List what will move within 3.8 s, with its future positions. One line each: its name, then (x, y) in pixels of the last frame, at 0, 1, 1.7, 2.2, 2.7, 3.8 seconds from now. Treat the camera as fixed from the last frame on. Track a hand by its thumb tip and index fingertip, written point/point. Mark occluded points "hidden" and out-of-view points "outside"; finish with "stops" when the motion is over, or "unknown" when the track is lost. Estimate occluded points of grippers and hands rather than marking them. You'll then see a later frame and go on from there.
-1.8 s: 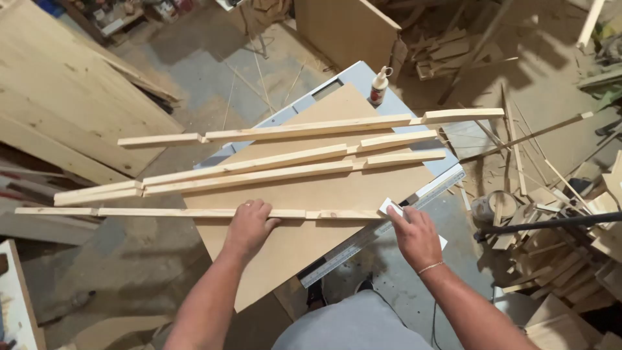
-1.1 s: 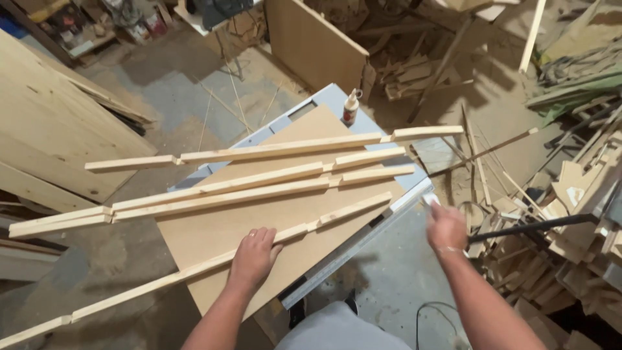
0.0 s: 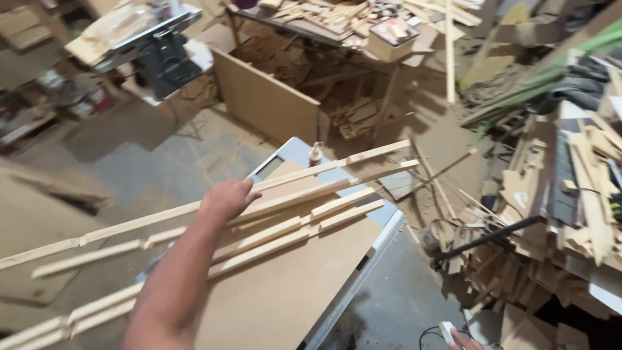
white sanding block: hidden outside outside (422, 318) (394, 263) (389, 275)
long notched pine strip: (214, 202) (251, 204) (248, 218) stops
long notched pine strip: (206, 274) (206, 274) (206, 274) (210, 277) (210, 316) (228, 327)
left hand: (260, 196)/(245, 194) (275, 212)/(262, 202) (276, 220)/(264, 212) (271, 262)/(267, 256) (270, 312)/(269, 306) (332, 281)/(322, 272)

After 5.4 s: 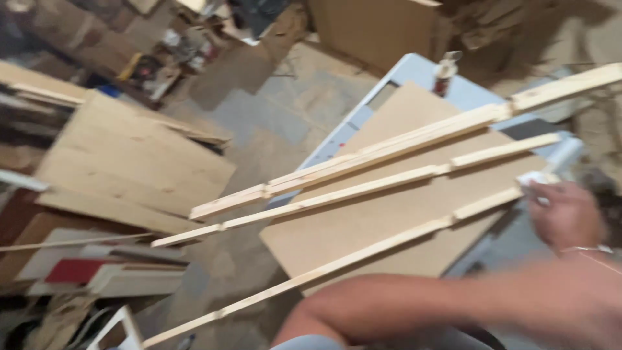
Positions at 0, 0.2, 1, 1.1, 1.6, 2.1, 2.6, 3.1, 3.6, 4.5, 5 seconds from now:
white sanding block: (540, 185) (537, 187) (505, 214) (545, 199) (570, 197) (519, 209) (570, 198) (549, 198) (515, 209) (583, 197) (536, 203)
long notched pine strip: (330, 266) (348, 260) (363, 254) (362, 255) (365, 250) (375, 246) (368, 251) (365, 253) (366, 253) (362, 252) (368, 252)
left hand: (605, 335)/(596, 315) (462, 237)/(455, 216) (453, 224)/(445, 218) (453, 223)/(445, 218) (449, 222)/(444, 219) (452, 221)/(447, 216) (450, 220)/(445, 218) (451, 221)/(446, 218) (452, 222)/(447, 218) (450, 226)/(443, 219) (466, 225)/(447, 221)
right hand: (528, 191)/(530, 183) (531, 205)/(527, 189) (479, 211)/(474, 204) (509, 183)/(516, 184) (542, 188)/(535, 178) (492, 207)/(490, 194) (536, 177)/(533, 192) (516, 189)/(504, 188) (483, 215)/(474, 204) (557, 192)/(549, 180) (493, 196)/(495, 203)

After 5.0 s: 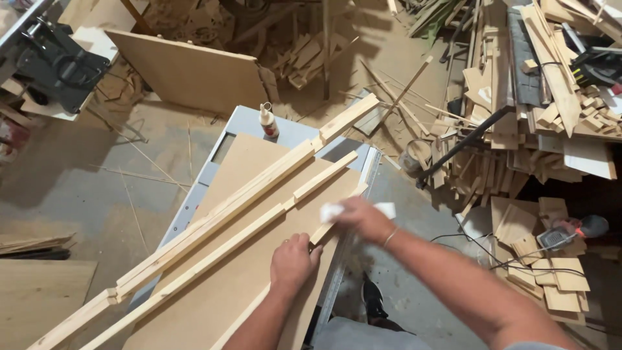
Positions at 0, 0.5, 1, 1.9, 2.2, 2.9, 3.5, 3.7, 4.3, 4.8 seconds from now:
white sanding block: (356, 211) (344, 214) (351, 201) (368, 184) (350, 204) (348, 205) (369, 183) (348, 205) (364, 187) (368, 180)
long notched pine strip: (241, 318) outside (219, 348) stops
right hand: (325, 218)/(332, 221) (338, 227)/(327, 233) (350, 217)/(338, 225) (368, 194)/(358, 199) (350, 216)/(339, 224) (346, 220)/(336, 225) (369, 197)/(359, 203) (344, 220)/(334, 227) (363, 201)/(353, 205) (365, 195)/(356, 199)

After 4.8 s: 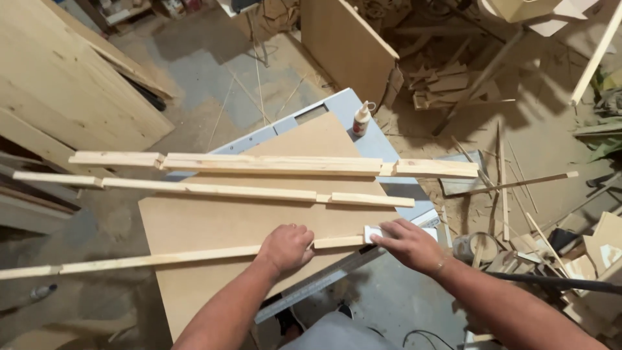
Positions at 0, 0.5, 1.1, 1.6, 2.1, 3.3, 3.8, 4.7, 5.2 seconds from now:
white sanding block: (398, 234) (368, 236) (387, 236) (401, 238) (398, 238) (408, 245) (410, 236) stops
right hand: (385, 245)/(374, 241) (358, 246)/(345, 245) (376, 246)/(363, 245) (391, 247)/(380, 244) (382, 245)/(372, 242) (390, 250)/(379, 245) (393, 241)/(386, 235) (392, 244)/(382, 238) (392, 238)/(385, 232)

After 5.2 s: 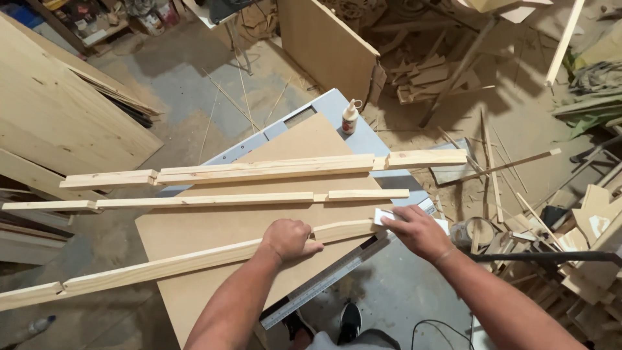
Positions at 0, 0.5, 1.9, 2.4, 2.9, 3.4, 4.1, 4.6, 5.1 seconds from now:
white sanding block: (408, 222) (405, 226) (369, 228) (361, 231) (381, 229) (372, 243) (392, 291) (380, 290) (381, 283)
long notched pine strip: (190, 262) (189, 267) (189, 270) (189, 270) (188, 270) (187, 273) (189, 274) (217, 278) (221, 276)
left hand: (325, 248)/(303, 240) (325, 251)/(305, 242) (326, 252)/(307, 244) (324, 250)/(306, 243) (326, 253)/(306, 246) (317, 249)/(307, 242) (293, 279)/(295, 256) (328, 286)/(330, 266) (327, 283)/(335, 263)
right hand: (392, 228)/(385, 224) (391, 234)/(380, 228) (356, 240)/(346, 236) (346, 241)/(340, 240) (370, 237)/(362, 235) (352, 245)/(345, 237) (391, 275)/(395, 263) (379, 268)/(382, 261) (376, 264)/(378, 257)

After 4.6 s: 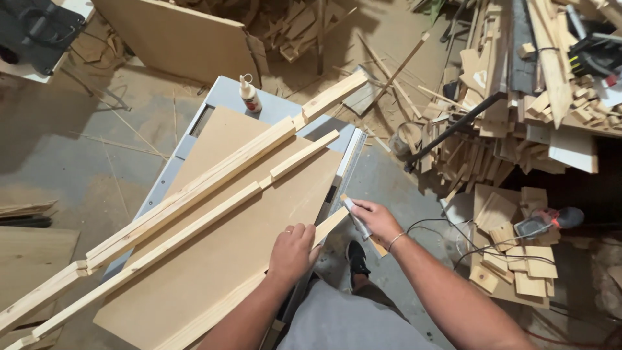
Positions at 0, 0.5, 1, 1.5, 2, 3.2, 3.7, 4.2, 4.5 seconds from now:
white sanding block: (363, 225) (360, 218) (357, 217) (361, 206) (357, 209) (357, 230) (349, 221) (353, 216) (350, 215)
long notched pine strip: (219, 311) (221, 306) (224, 302) (218, 304) (218, 305) (206, 315) stops
right hand: (352, 208)/(351, 200) (347, 205)/(346, 200) (347, 202)/(347, 197) (351, 207)/(349, 197) (341, 220)/(331, 214) (345, 211)/(347, 202) (341, 204)/(345, 194) (345, 197)/(348, 189) (344, 195)/(346, 186)

